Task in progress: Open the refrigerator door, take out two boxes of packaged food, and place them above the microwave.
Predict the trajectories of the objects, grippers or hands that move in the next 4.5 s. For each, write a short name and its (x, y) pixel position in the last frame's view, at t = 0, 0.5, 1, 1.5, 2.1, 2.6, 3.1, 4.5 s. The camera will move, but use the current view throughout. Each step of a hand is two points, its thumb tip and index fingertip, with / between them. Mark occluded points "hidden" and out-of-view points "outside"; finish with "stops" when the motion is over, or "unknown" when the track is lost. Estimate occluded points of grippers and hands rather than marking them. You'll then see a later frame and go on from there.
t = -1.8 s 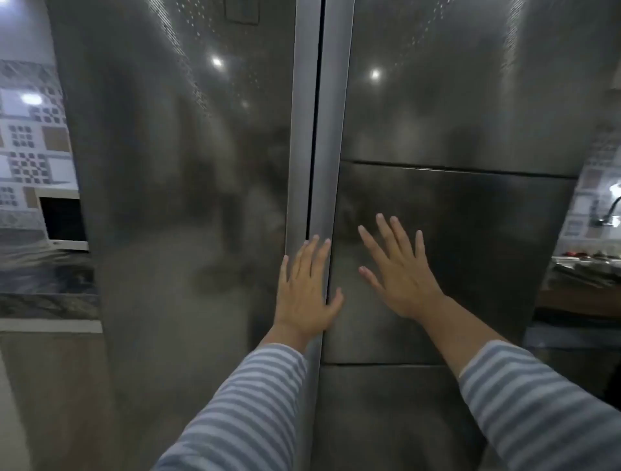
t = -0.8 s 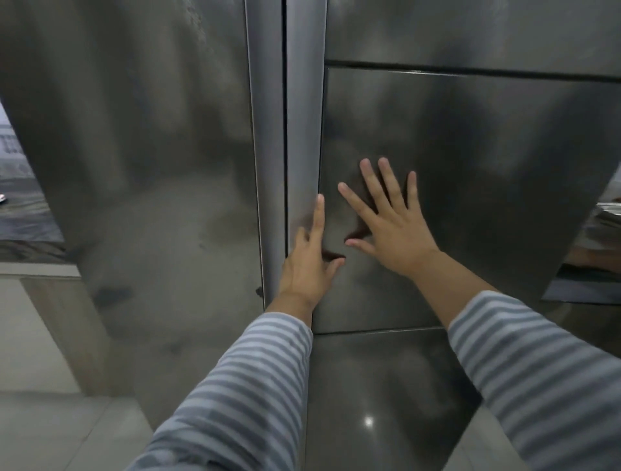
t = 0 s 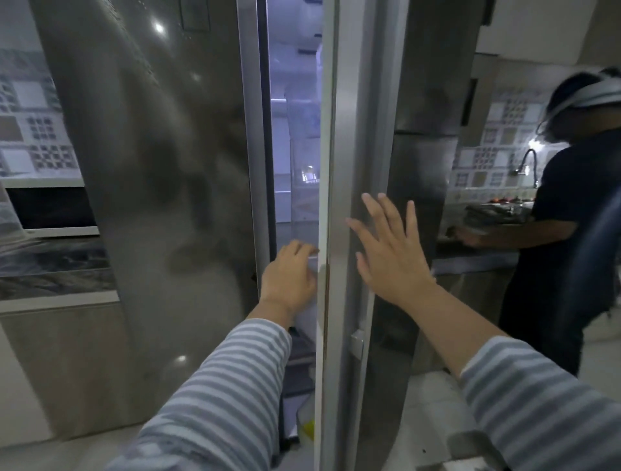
steel refrigerator door with clear bins: (388, 228) (422, 211) (496, 232) (540, 248) (489, 263) stops
clear plastic sandwich box: (310, 175) (310, 175) (310, 175) (310, 175) (310, 175) (310, 175) (310, 175) (324, 151)
left hand: (308, 267)/(317, 247) (374, 278)/(345, 213) (456, 307)/(441, 230) (491, 309)/(506, 244) (353, 310)/(346, 302) (331, 272)/(324, 274) (320, 202)/(316, 200) (316, 178)/(299, 158)
right hand: (361, 258)/(354, 220) (375, 264)/(382, 211) (480, 294)/(487, 228) (539, 304)/(560, 239) (383, 321)/(377, 306) (347, 276)/(346, 267) (336, 213)/(336, 206) (331, 179)/(336, 163)

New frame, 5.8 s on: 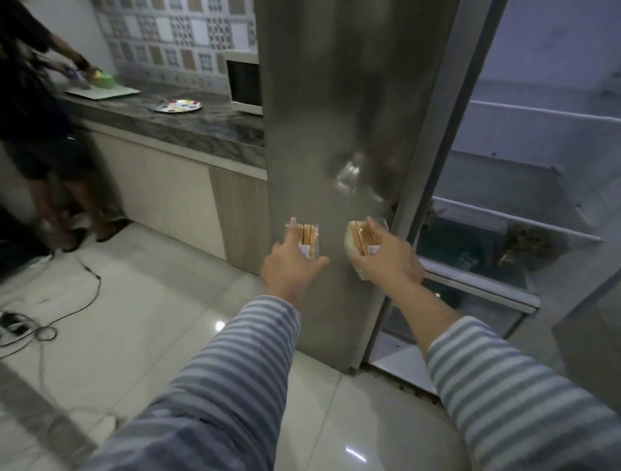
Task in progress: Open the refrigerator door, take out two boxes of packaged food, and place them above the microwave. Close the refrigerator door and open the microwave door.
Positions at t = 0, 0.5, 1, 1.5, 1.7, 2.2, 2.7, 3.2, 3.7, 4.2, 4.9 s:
clear plastic sandwich box: (304, 242) (156, 187) (155, 128) (172, 75) (181, 65) (213, 36) (255, 29) (264, 40) (255, 40) (255, 40) hidden
clear plastic sandwich box: (365, 245) (208, 187) (200, 128) (211, 83) (215, 72) (240, 44) (275, 32) (281, 41) (271, 41) (271, 41) hidden
triangular sandwich bread: (306, 239) (158, 184) (155, 126) (172, 74) (182, 64) (214, 35) (256, 27) (265, 38) (256, 39) (256, 39) hidden
left hand: (324, 254)/(291, 214) (177, 196)/(143, 164) (169, 137)/(140, 108) (185, 82)/(160, 56) (191, 72)/(172, 47) (222, 44)/(207, 21) (261, 33)/(251, 15) (269, 44)/(263, 29) (250, 52)/(250, 46) (221, 118)/(227, 120) (219, 196)/(230, 199)
right hand: (351, 244)/(370, 213) (198, 193)/(215, 162) (195, 134)/(205, 110) (206, 89)/(215, 67) (211, 76)/(221, 57) (235, 48)/(244, 29) (270, 33)/(280, 19) (274, 40)/(287, 30) (258, 50)/(270, 50) (229, 124)/(242, 129) (223, 203)/(236, 213)

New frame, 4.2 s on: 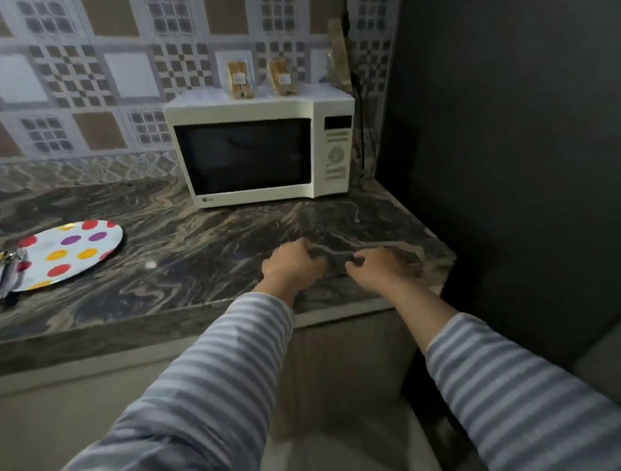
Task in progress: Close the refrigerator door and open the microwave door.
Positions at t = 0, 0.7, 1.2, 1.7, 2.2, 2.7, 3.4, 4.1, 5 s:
left hand: (328, 257)/(314, 251) outside/(578, 449) outside outside unknown
right hand: (343, 260)/(353, 254) outside outside unknown

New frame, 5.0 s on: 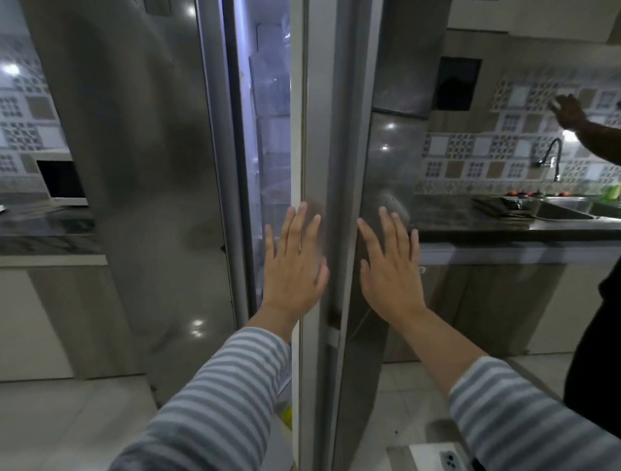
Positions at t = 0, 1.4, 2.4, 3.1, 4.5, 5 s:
steel refrigerator door with clear bins: (354, 228) (332, 184) (277, 252) hidden hidden hidden
left hand: (324, 260)/(315, 215) (284, 220)/(277, 185) (154, 390)/(156, 383) outside/(3, 376) (50, 195)/(58, 192) (104, 182)/(98, 164)
right hand: (367, 262)/(365, 218) (292, 214)/(294, 183) (200, 364)/(195, 356) (32, 358)/(30, 360) (68, 197)/(74, 193) (113, 176)/(112, 157)

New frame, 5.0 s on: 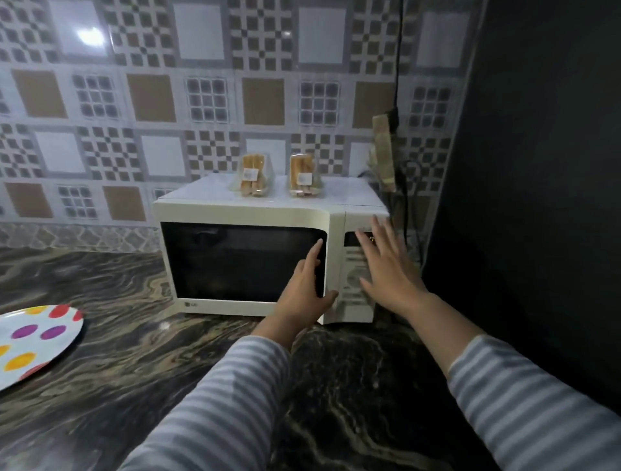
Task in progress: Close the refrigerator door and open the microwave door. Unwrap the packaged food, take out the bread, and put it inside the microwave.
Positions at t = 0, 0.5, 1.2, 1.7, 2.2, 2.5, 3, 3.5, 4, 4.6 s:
clear plastic sandwich box: (252, 175) (252, 175) (252, 175) (252, 175) (252, 175) (252, 175) (252, 175) (252, 175) (261, 173) (237, 176)
clear plastic sandwich box: (304, 175) (304, 175) (304, 175) (304, 175) (304, 175) (304, 175) (304, 175) (304, 175) (298, 170) (283, 180)
white microwave door with dark window: (247, 262) (240, 263) (245, 266) (247, 268) (248, 274) (228, 289) (62, 323) stops
triangular sandwich bread: (252, 173) (252, 173) (252, 173) (252, 173) (252, 173) (252, 173) (252, 173) (256, 170) (260, 167) (238, 171)
left hand: (338, 291)/(319, 238) (337, 274)/(336, 223) (336, 280)/(333, 229) (283, 214)/(277, 195) (270, 226)/(268, 203) (236, 239)/(245, 217) (177, 196)/(195, 202) (236, 160)/(246, 154) (276, 175)/(255, 148) (251, 186)/(231, 145)
right hand: (358, 272)/(359, 222) (348, 279)/(355, 221) (352, 278)/(353, 220) (328, 217)/(324, 196) (299, 239)/(304, 213) (258, 247)/(269, 237) (228, 215)/(231, 253) (273, 171)/(285, 171) (284, 173)/(302, 144) (271, 185)/(288, 153)

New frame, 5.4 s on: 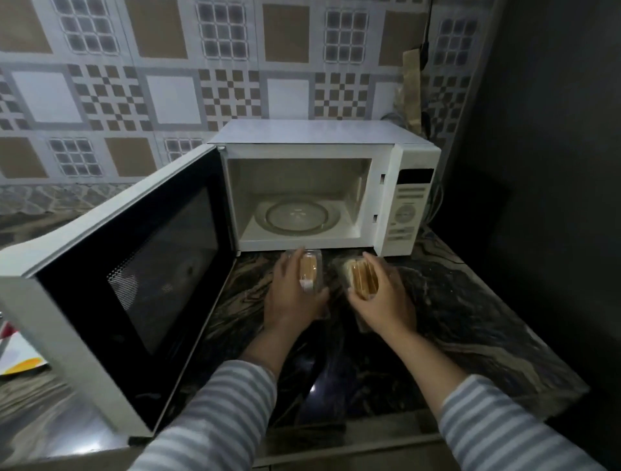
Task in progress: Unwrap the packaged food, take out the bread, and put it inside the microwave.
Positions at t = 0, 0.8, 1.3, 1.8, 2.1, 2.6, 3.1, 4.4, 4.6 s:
clear plastic sandwich box: (310, 277) (314, 287) (310, 289) (310, 291) (311, 291) (312, 290) (306, 282) stops
clear plastic sandwich box: (363, 284) (373, 279) (379, 285) stops
triangular sandwich bread: (309, 271) (313, 281) (310, 287) (310, 287) (310, 287) (310, 287) (305, 287) (345, 227) (323, 206)
left hand: (326, 289)/(302, 245) (317, 284)/(301, 254) (307, 320)/(292, 275) (309, 322)/(301, 279) (310, 322)/(303, 280) (308, 307)/(305, 271) (303, 234)/(310, 231) (292, 273)/(287, 253) (274, 264)/(278, 257)
right hand: (349, 288)/(366, 250) (351, 287)/(358, 257) (316, 316)/(315, 315) (318, 314)/(313, 313) (319, 313)/(314, 311) (344, 294)/(337, 279) (293, 278)/(299, 255) (336, 216)/(341, 202) (314, 195)/(317, 184)

